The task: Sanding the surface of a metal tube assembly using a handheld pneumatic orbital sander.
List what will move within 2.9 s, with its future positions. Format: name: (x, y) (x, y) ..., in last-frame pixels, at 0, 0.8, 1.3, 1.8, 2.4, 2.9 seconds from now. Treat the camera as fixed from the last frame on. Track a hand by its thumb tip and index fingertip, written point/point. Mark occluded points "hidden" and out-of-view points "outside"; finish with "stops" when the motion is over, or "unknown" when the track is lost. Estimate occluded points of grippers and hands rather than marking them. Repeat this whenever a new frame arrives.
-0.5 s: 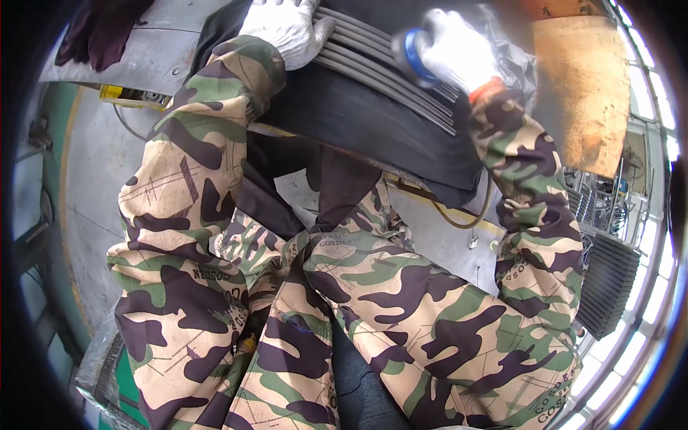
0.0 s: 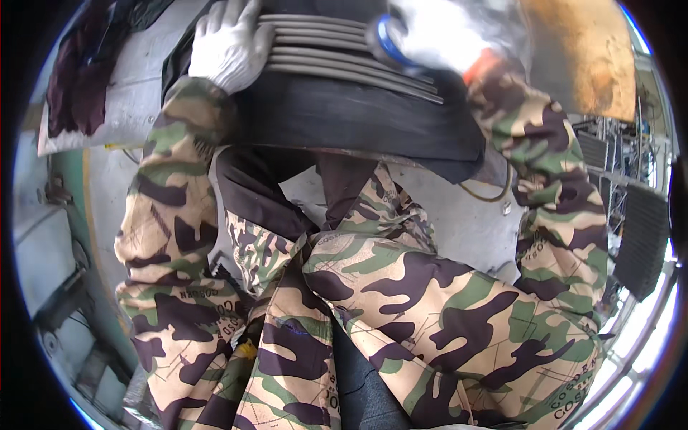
blue pneumatic orbital sander: (396, 41) (387, 63) (359, 40) (355, 40) (374, 40) (393, 54)
bunch of gray metal tubes: (328, 48) (311, 63) (305, 49) (311, 47) (314, 49) (319, 47)
left hand: (263, 29)/(254, 1) (244, 45)/(235, 16) (251, 23)/(247, 4) (261, 23)/(260, 3) (258, 19)/outside (253, 21)/outside
right hand: (393, 17)/(401, 9) (394, 40)/(404, 30) (362, 24)/(372, 16) (355, 13)/(364, 6) (382, 20)/(391, 12) (398, 38)/(410, 31)

